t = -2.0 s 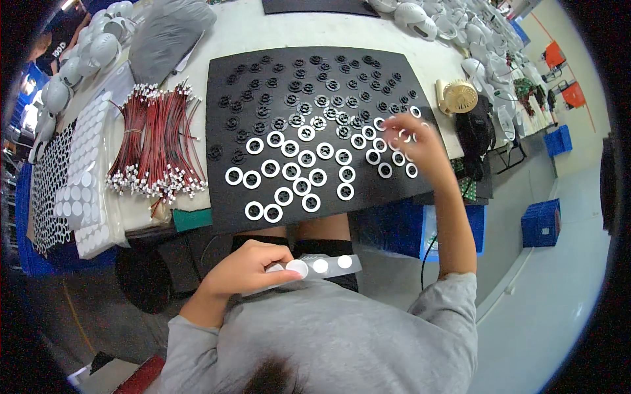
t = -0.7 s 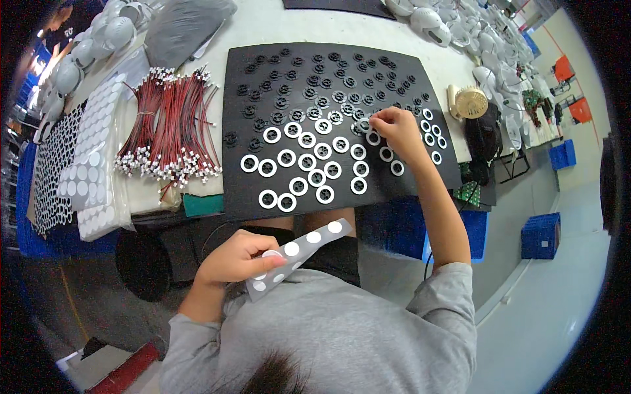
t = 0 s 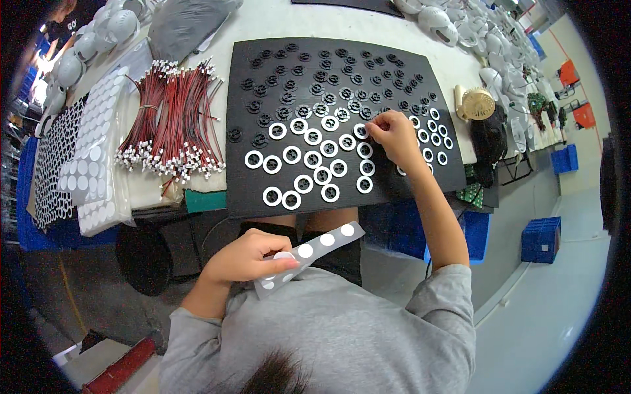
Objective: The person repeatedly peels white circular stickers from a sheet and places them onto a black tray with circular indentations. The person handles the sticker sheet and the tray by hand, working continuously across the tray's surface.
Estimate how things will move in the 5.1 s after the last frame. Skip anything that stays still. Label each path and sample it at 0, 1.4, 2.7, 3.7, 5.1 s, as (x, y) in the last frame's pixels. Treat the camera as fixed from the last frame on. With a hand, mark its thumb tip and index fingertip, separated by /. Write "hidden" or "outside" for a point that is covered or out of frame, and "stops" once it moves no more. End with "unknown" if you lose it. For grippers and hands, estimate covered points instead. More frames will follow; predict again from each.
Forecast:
nearly used-up sticker sheet: (306, 254) (309, 259) (301, 251) (304, 257) (322, 253)
left hand: (294, 268)/(286, 264) (300, 275)/(292, 266) (268, 238)/(268, 245) (279, 251)/(277, 257) (304, 241)/(288, 250)
right hand: (369, 125)/(374, 127) (357, 136)/(361, 128) (394, 119)/(397, 120) (387, 113)/(392, 116) (352, 175)/(352, 156)

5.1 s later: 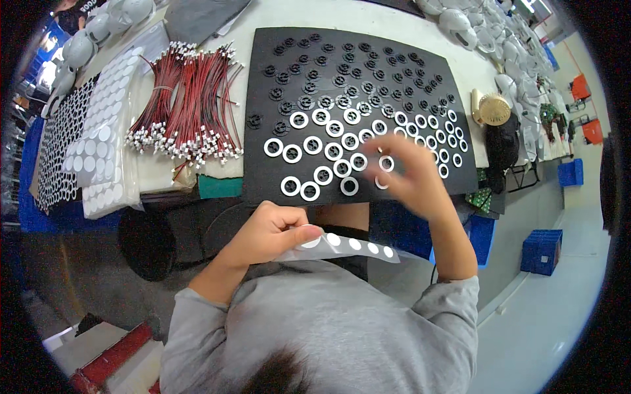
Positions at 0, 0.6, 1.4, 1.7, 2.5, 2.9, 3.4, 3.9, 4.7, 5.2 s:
nearly used-up sticker sheet: (337, 246) (333, 240) (327, 242) (327, 243) (358, 247) (489, 217) (436, 262) hidden hidden hidden
white ring sticker: hidden (330, 216) (389, 107) (388, 108) (385, 113) stops
left hand: (320, 232)/(302, 242) (312, 249)/(308, 238) (304, 248)/(301, 244) (306, 251)/(302, 246) (318, 260)/(327, 234) (296, 266)/(309, 233) (316, 262)/(325, 239) (299, 250)/(313, 229) (82, 125)/(76, 137) (50, 80)/(52, 77)
right hand: (372, 169)/(373, 150) (352, 209)/(355, 201) (398, 106)/(402, 108) (397, 106)/(400, 104) (395, 248)/(384, 234) (493, 251)/(490, 248) (439, 268)/(439, 265) (478, 247)/(478, 242) (443, 220)/(444, 210) (432, 221)/(431, 214)

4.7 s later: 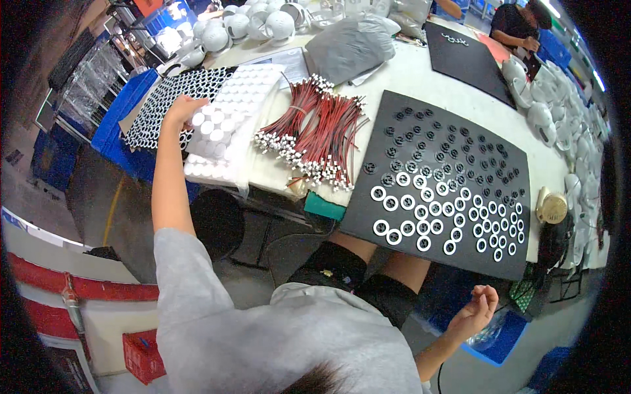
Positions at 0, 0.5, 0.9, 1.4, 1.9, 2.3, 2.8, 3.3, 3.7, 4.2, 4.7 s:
full white sticker sheet: (232, 106) (226, 103) (218, 67) (219, 37) (259, 96) (334, 208) (293, 268) (309, 274) (360, 298) (372, 294) (364, 270)
white ring sticker: hidden hidden hidden hidden hidden hidden hidden hidden (378, 285) (468, 224) (451, 181)
left hand: (205, 102)/(194, 108) (188, 48)/(190, 47) (176, 27)/(178, 27) outside unknown
right hand: (482, 295)/(487, 286) (474, 292)/(475, 285) (473, 282)/(472, 277) (465, 281)/(463, 276) (437, 254)/(373, 241) (421, 237)/(406, 211) (305, 287)/(301, 278) (328, 291)/(334, 269) (372, 304)/(372, 288) (473, 227)/(473, 226) (457, 180)/(460, 182)

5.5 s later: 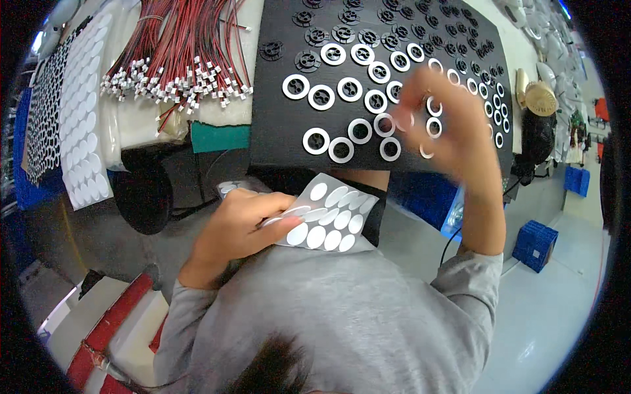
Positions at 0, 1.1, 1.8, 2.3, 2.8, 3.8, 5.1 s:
full white sticker sheet: (315, 217) (299, 239) (286, 222) (283, 214) (279, 218) (269, 256) (255, 217)
white ring sticker: hidden (311, 100) (341, 50) (342, 51) (345, 49) (322, 52) (322, 52)
white ring sticker: hidden hidden hidden hidden hidden (262, 249) (282, 48)
left hand: (301, 223)/(302, 208) (268, 247)/(281, 237) (265, 226)/(273, 210) (264, 222)/(270, 200) (265, 229)/(275, 205) (237, 253)/(249, 245) (208, 217)/(224, 200)
right hand: (401, 112)/(412, 97) (333, 100)/(336, 91) (329, 52)/(341, 49) (330, 52)/(346, 49) (334, 49)/(349, 46) (292, 255)/(293, 236) (299, 40)/(310, 37)

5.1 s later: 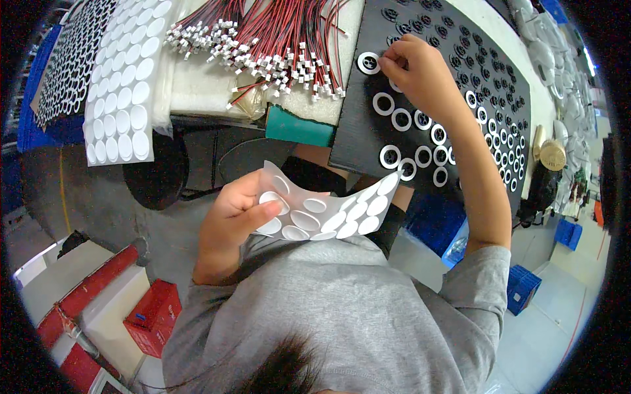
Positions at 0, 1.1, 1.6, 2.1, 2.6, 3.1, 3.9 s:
full white sticker sheet: (325, 215) (328, 217) (317, 226) (329, 241) (328, 222) stops
white ring sticker: hidden hidden hidden (357, 211) (406, 62) stops
left hand: (275, 208)/(292, 192) (280, 207)/(284, 205) (263, 210)/(267, 208) (252, 238)/(258, 236) (255, 214)/(256, 212) (265, 214)/(264, 216) (253, 215)/(264, 227)
right hand: (382, 60)/(390, 60) (367, 68)/(368, 54) (359, 225)/(382, 203) (368, 221)/(376, 206) (421, 60)/(422, 60) (418, 56)/(420, 56) (393, 180)/(416, 157)

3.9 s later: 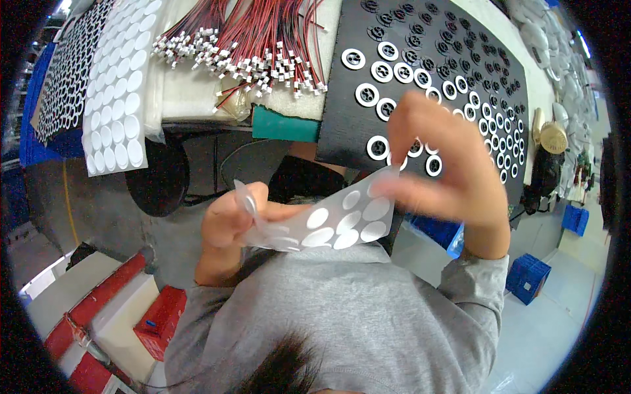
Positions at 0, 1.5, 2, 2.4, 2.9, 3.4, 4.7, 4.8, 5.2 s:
full white sticker sheet: (317, 223) (328, 225) (328, 235) (330, 233) (327, 227) (322, 245) (338, 230) stops
white ring sticker: (383, 183) (399, 159) (413, 56) stops
left hand: (244, 214)/(257, 225) (250, 247)/(268, 255) (260, 240)/(275, 249) (266, 239)/(286, 248) (276, 214)/(292, 203) (313, 247)/(320, 228) (285, 215)/(292, 206) (284, 214)/(292, 206) (289, 218)/(296, 207)
right hand: (380, 171)/(402, 146) (410, 151)/(412, 147) (425, 52)/(427, 51) (424, 52)/(428, 51) (400, 135)/(424, 127) (353, 263)/(360, 247) (444, 63)/(443, 62) stops

